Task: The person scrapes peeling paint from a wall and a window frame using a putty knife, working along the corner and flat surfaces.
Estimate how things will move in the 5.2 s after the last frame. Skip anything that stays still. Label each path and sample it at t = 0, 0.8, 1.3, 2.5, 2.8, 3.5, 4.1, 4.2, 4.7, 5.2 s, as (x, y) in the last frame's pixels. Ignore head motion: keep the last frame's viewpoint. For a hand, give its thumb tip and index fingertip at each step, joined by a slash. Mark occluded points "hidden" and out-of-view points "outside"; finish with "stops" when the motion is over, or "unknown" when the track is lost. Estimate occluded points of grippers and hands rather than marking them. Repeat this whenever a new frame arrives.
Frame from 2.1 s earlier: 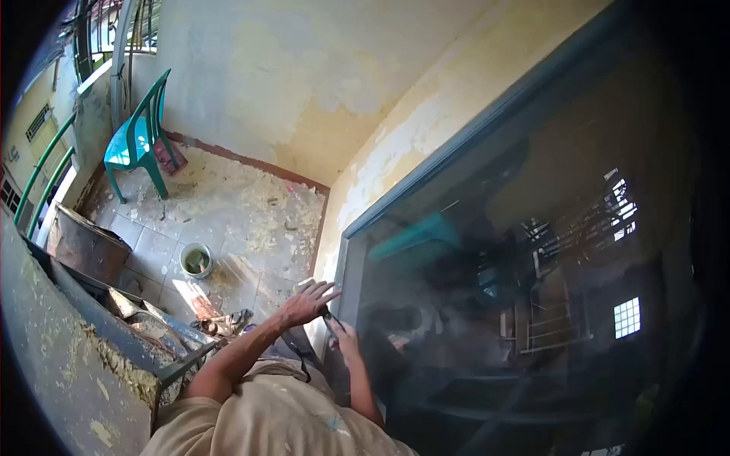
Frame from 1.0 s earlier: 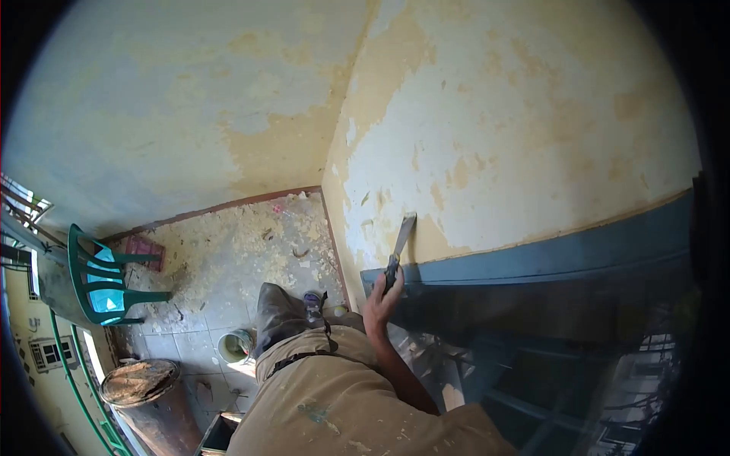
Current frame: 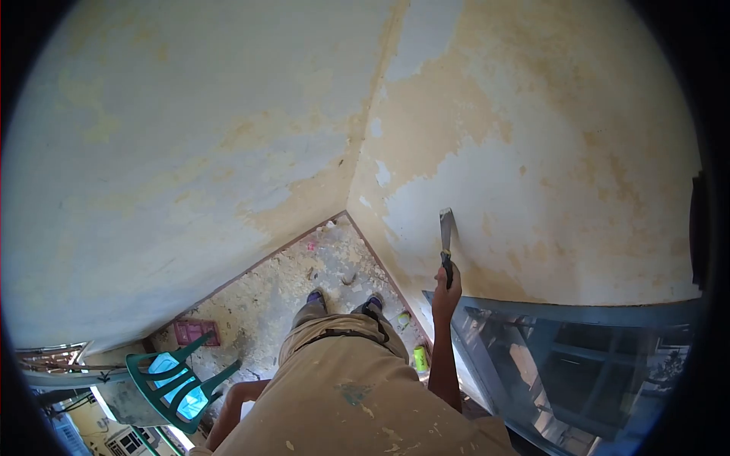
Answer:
putty knife with black and yellow handle: (446, 252) (336, 160) (328, 162) (458, 283) (467, 297) (445, 290) (459, 296) (455, 294) (450, 305) (441, 306)
left hand: (277, 399)/(282, 393) (270, 371)/(268, 366) (247, 353)/(246, 348) (268, 358)/(269, 354) (259, 339)/(260, 335) (271, 333)/(273, 329) (283, 302)/(285, 298) (289, 297)/(291, 295) (389, 278)/(387, 277) (447, 302)/(440, 300)
right hand: (443, 269)/(447, 262) (321, 164)/(328, 166) (316, 180)/(327, 172) (454, 297)/(458, 290) (467, 310)/(471, 303) (445, 301)/(452, 294) (459, 312)/(466, 307) (456, 307)/(463, 307) (446, 314)/(450, 314) (433, 310)/(431, 309)

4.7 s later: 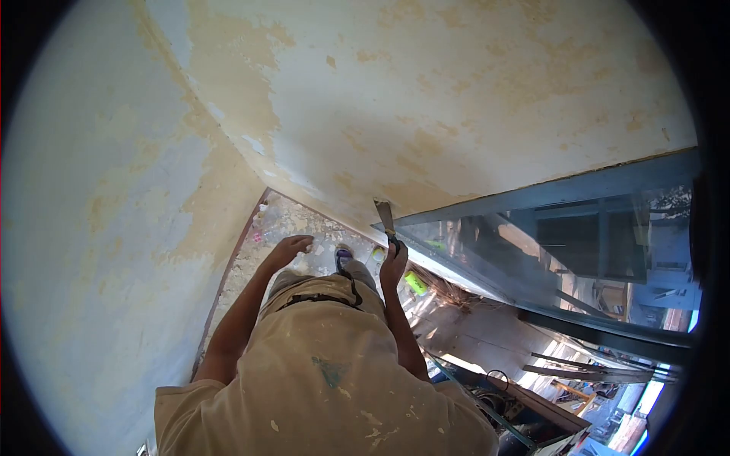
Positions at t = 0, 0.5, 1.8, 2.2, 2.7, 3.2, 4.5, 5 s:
putty knife with black and yellow handle: (390, 234) (385, 237) (410, 230) (403, 232) (398, 229) (395, 208) (369, 218) (374, 214)
left hand: (309, 242)/(311, 240) (387, 232)/(380, 233) (415, 227)/(405, 227) (402, 231)/(400, 228) (395, 222)/(394, 226) (392, 205)/(392, 204) (372, 212)/(365, 220) (379, 207)/(374, 210)
right hand: (391, 245)/(396, 243) (379, 246)/(378, 244) (403, 238)/(395, 237) (398, 241)/(391, 237) (391, 238)/(387, 235) (388, 218)/(386, 218) (360, 227)/(359, 224) (367, 224)/(355, 226)

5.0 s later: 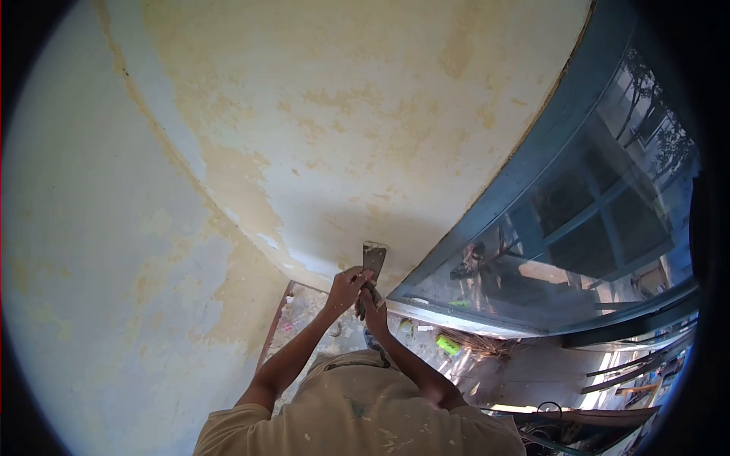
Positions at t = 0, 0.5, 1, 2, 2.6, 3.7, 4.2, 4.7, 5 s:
putty knife with black and yellow handle: (368, 280) (370, 259) (440, 229) (443, 155) (387, 234) (303, 226) (274, 210) (247, 203) (225, 212)
left hand: (369, 272)/(367, 277) (371, 248)/(370, 257) (443, 212)/(432, 228) (446, 120)/(438, 155) (382, 221)/(385, 231) (292, 208)/(304, 215) (258, 195)/(272, 195) (237, 188)/(251, 190) (214, 198)/(223, 198)
right hand: (364, 290)/(356, 294) (366, 264)/(358, 274) (446, 248)/(412, 255) (463, 196)/(403, 219) (381, 256)/(368, 262) (304, 255)/(314, 233) (276, 243)/(280, 218) (248, 234)/(245, 222) (240, 226)/(241, 200)

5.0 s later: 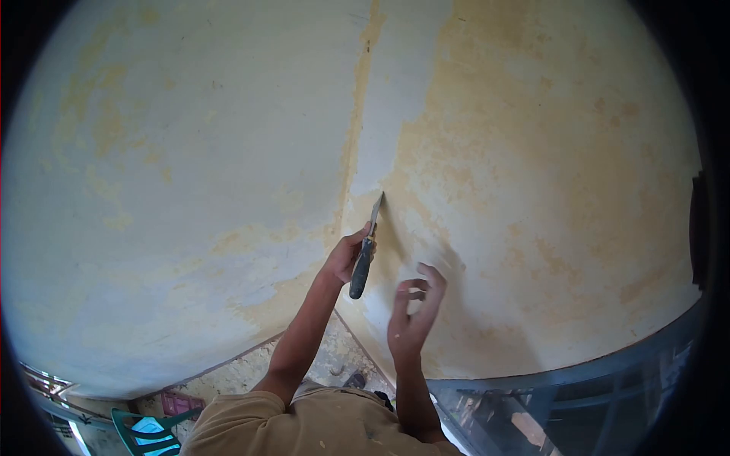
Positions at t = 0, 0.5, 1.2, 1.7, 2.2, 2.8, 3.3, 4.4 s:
putty knife with black and yellow handle: (368, 243) (376, 253) (372, 265) (416, 293) (439, 282) (427, 257) (390, 227) (358, 233)
left hand: (367, 224)/(374, 230) (374, 239)/(381, 243) (372, 248)/(378, 251) (409, 274)/(418, 279) (432, 260)/(439, 269) (417, 236)/(426, 242) (383, 208)/(392, 216) (354, 218)/(362, 225)

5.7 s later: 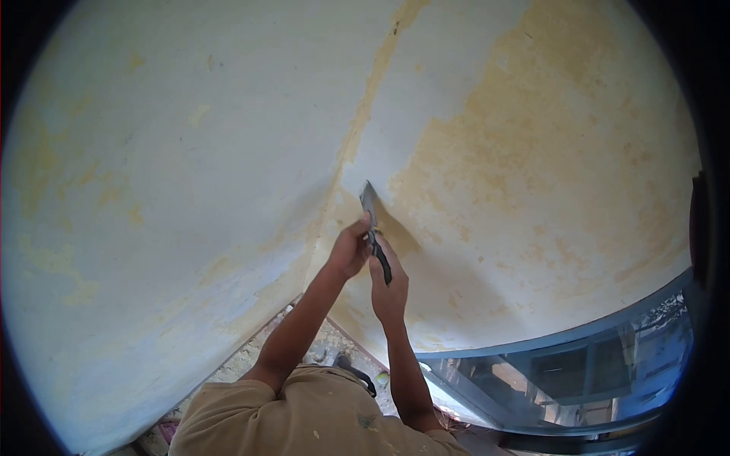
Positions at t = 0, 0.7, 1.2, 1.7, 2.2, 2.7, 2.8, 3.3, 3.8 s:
putty knife with black and yellow handle: (373, 231) (371, 237) (371, 256) (374, 256) (356, 239) (360, 237) (349, 232) (365, 250) (349, 250)
left hand: (370, 217)/(376, 225) (397, 256)/(391, 241) outside (458, 366)/(470, 373) (344, 237)/(355, 240) (348, 220)/(360, 226) (342, 216)/(356, 221) (351, 233)/(366, 237) (343, 233)/(352, 238)
right hand: (375, 258)/(381, 240) (379, 266)/(386, 248) (372, 280)/(378, 264) (375, 272)/(380, 253) (360, 262)/(366, 246) (366, 258)/(372, 243) (355, 257)/(360, 240) (373, 274)/(380, 258) (348, 272)/(357, 256)

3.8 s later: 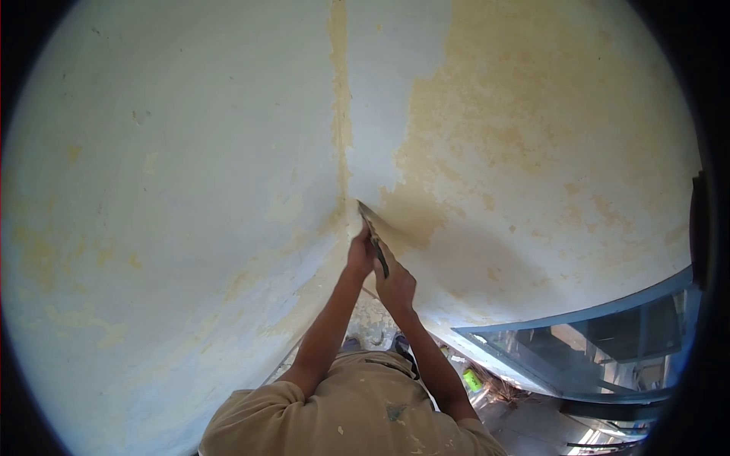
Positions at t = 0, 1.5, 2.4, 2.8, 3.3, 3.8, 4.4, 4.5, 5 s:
putty knife with black and yellow handle: (373, 237) (454, 290) (438, 257) (401, 224) (425, 242) (446, 251) (446, 250) (414, 228) (467, 294)
left hand: (365, 220)/(375, 223) (448, 264)/(453, 270) (422, 233)/(435, 235) (388, 207)/(403, 207) (411, 224)/(418, 227) (431, 225)/(437, 231) (428, 225)/(437, 231) (393, 203)/(407, 209) (452, 296)/(460, 260)
right hand: (375, 261)/(382, 242) (448, 314)/(457, 301) (443, 286)/(451, 265) (415, 256)/(421, 235) (429, 271)/(437, 252) (449, 281)/(458, 262) (451, 277)/(461, 258) (424, 256)/(432, 237) (470, 315)/(474, 299)

